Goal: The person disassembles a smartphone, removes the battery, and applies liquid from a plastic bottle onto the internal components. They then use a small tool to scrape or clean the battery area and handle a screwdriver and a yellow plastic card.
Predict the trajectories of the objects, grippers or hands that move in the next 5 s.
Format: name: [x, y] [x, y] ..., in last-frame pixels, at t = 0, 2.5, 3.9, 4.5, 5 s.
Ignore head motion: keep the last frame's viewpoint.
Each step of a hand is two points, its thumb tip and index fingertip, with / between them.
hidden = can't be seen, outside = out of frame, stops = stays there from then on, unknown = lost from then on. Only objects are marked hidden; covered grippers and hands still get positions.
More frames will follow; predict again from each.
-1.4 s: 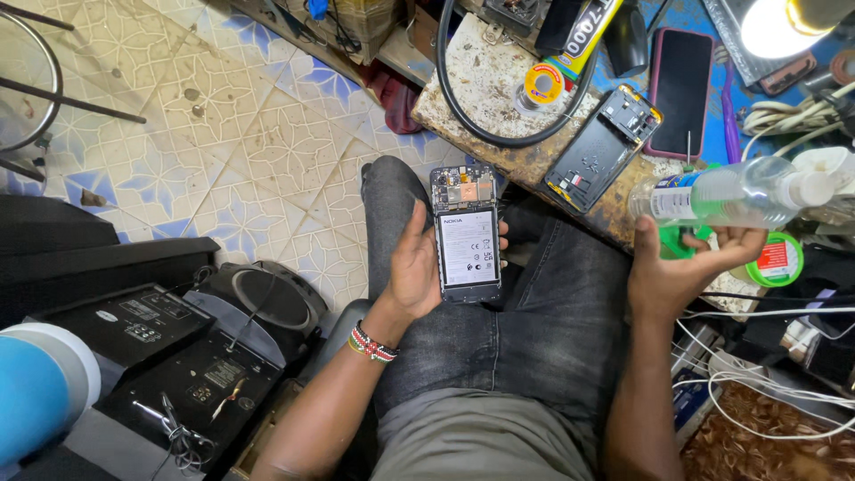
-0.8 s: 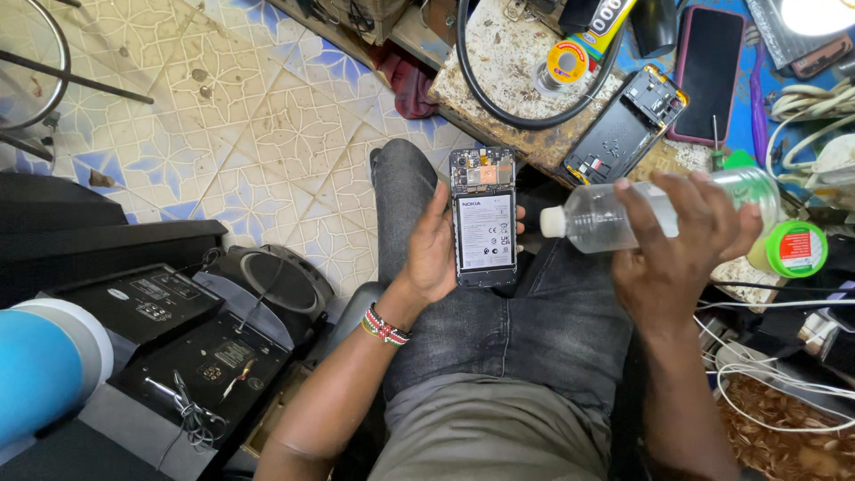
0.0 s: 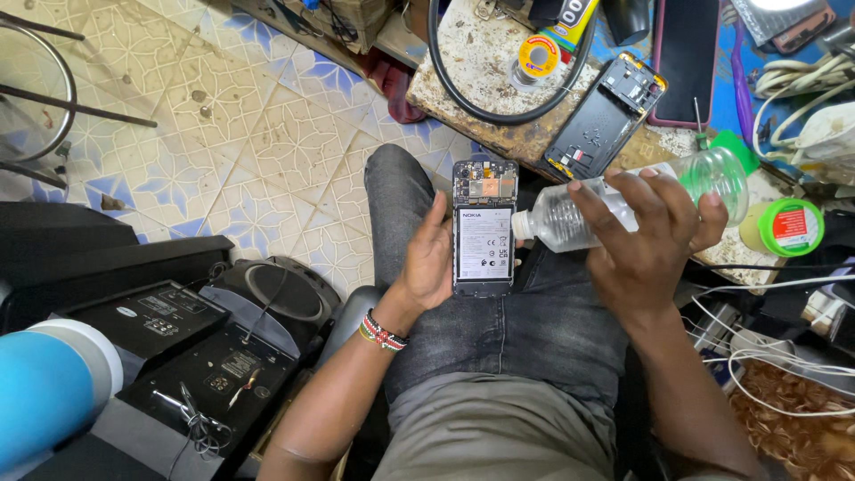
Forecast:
opened smartphone body: [484, 228] [495, 228] [462, 237] stops
clear plastic bottle: [635, 200] [636, 145] [677, 167] [718, 161] [720, 163]
Nokia phone battery: [484, 244] [495, 239] [464, 249] stops
left hand: [441, 196]/[510, 204] [445, 195]/[523, 209] [427, 205]/[485, 207] [436, 210]/[488, 212] [434, 211]/[486, 214]
right hand: [626, 217]/[578, 190] [608, 260]/[600, 257] [635, 172]/[738, 147] [670, 168]/[755, 172] [674, 160]/[764, 152]

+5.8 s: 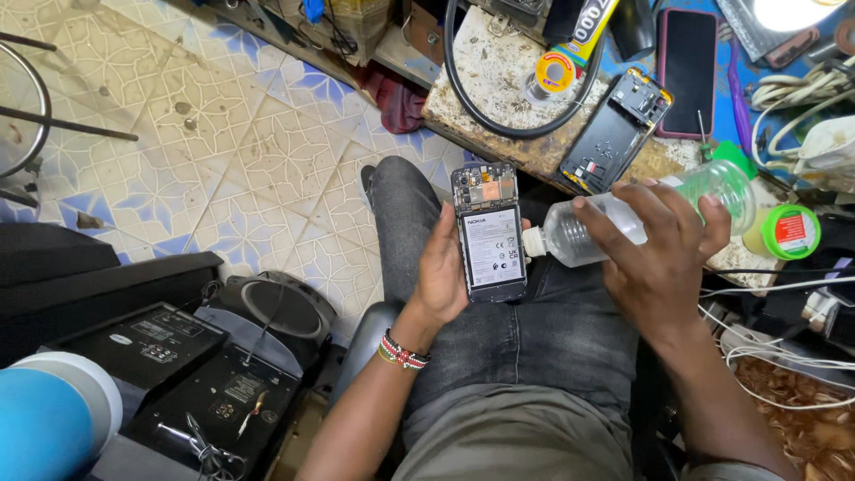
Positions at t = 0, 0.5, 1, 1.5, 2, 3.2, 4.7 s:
clear plastic bottle: [641, 214] [634, 205] [635, 200] [641, 184] [634, 185] [655, 219] [645, 215]
right hand: [631, 222]/[582, 205] [620, 213]/[560, 205] [609, 201]/[559, 195] [631, 197]/[569, 177] [620, 194]/[565, 176] [645, 220]/[587, 209] [621, 227]/[628, 181]

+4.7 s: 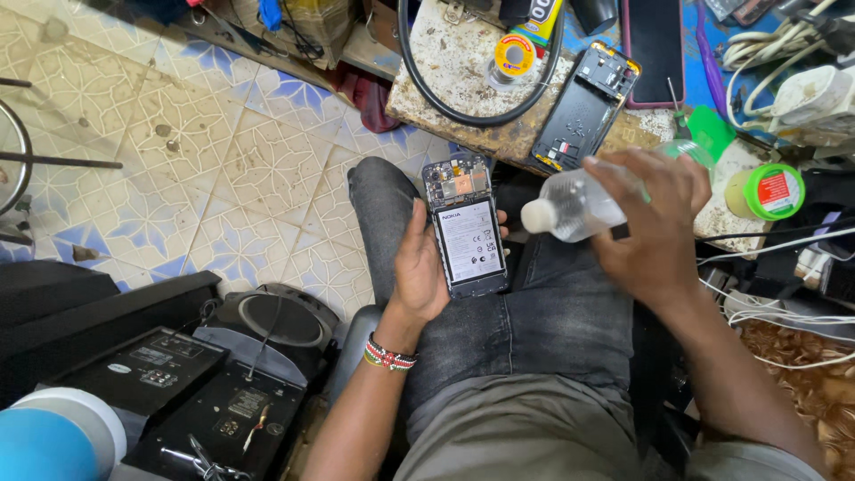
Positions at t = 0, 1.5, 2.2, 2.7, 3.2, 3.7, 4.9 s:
clear plastic bottle: [617, 195] [698, 132] stops
right hand: [594, 210]/[593, 163] [564, 234]/[563, 229] [542, 247]/[541, 241] stops

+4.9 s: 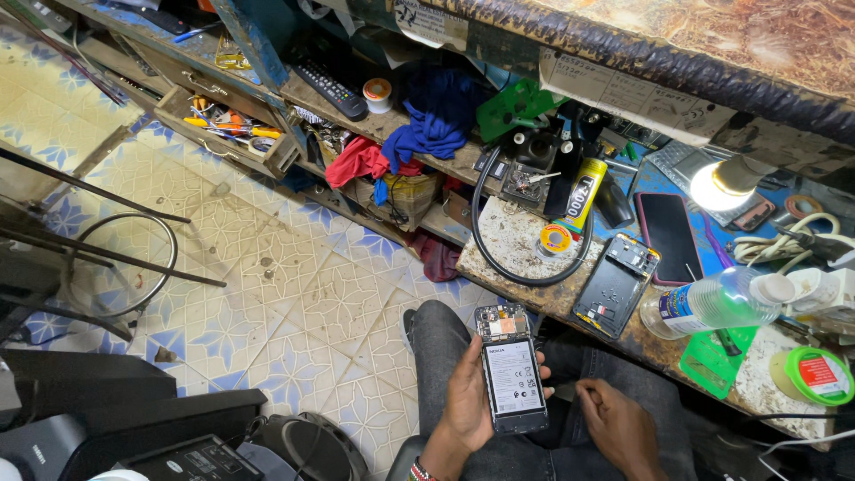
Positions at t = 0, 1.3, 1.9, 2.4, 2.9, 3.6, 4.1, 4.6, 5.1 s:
left hand: [477, 338]/[527, 342] [469, 343]/[531, 350] [465, 338]/[526, 341] [462, 338]/[525, 338] [477, 334]/[530, 328] [477, 335]/[529, 333] [485, 338]/[532, 338] [488, 337]/[534, 338] [459, 331]/[519, 328]
right hand: [581, 393]/[578, 391] [581, 400]/[580, 393] [577, 391]/[578, 384] [587, 391]/[583, 383] [657, 388]/[658, 378] [651, 352]/[672, 354] [623, 185]/[643, 178] [628, 174]/[638, 178] [569, 264]/[557, 270]

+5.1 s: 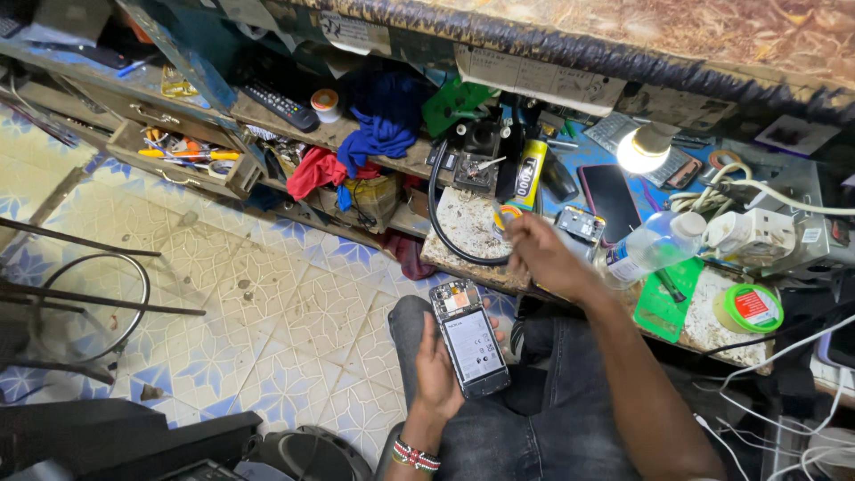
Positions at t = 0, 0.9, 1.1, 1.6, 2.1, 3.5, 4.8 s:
opened smartphone body: [469, 338] [447, 328] [449, 327] [453, 329] [445, 337] [460, 333] [462, 334]
Nokia phone battery: [473, 347] [452, 340] [453, 340] [457, 342] [451, 343] [478, 327] [564, 261]
thin metal pry tool: [505, 224] [491, 376] [482, 373] [479, 371] [475, 368] [517, 352] [577, 322]
left hand: [428, 315]/[485, 304] [412, 311]/[471, 294] [413, 310]/[474, 294] [421, 310]/[477, 300] [411, 316]/[462, 303] [431, 310]/[478, 301] [421, 312]/[494, 301]
right hand: [521, 239]/[512, 246] [507, 380]/[492, 370] [498, 375]/[484, 367] [494, 374]/[479, 372] [488, 373]/[476, 363] [512, 342]/[507, 328] [573, 288]/[576, 299]

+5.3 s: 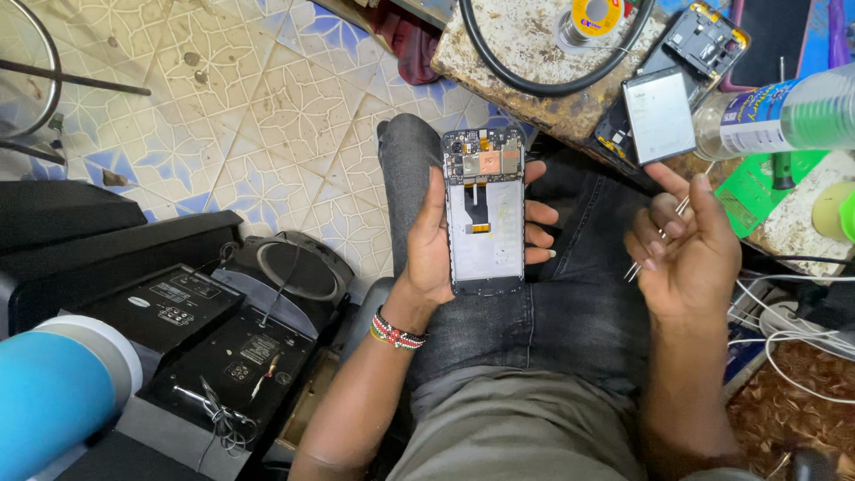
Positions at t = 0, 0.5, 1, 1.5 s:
opened smartphone body: [484, 211] [484, 213] [485, 212] [505, 223]
thin metal pry tool: [668, 224] [667, 231] [659, 233] [534, 202]
left hand: [430, 171]/[540, 170] [433, 169]/[533, 171] [436, 168]/[533, 171] [478, 181]/[544, 200]
right hand: [700, 178]/[651, 169] [698, 196]/[659, 173] [661, 205]/[642, 187] [512, 208]/[517, 187]

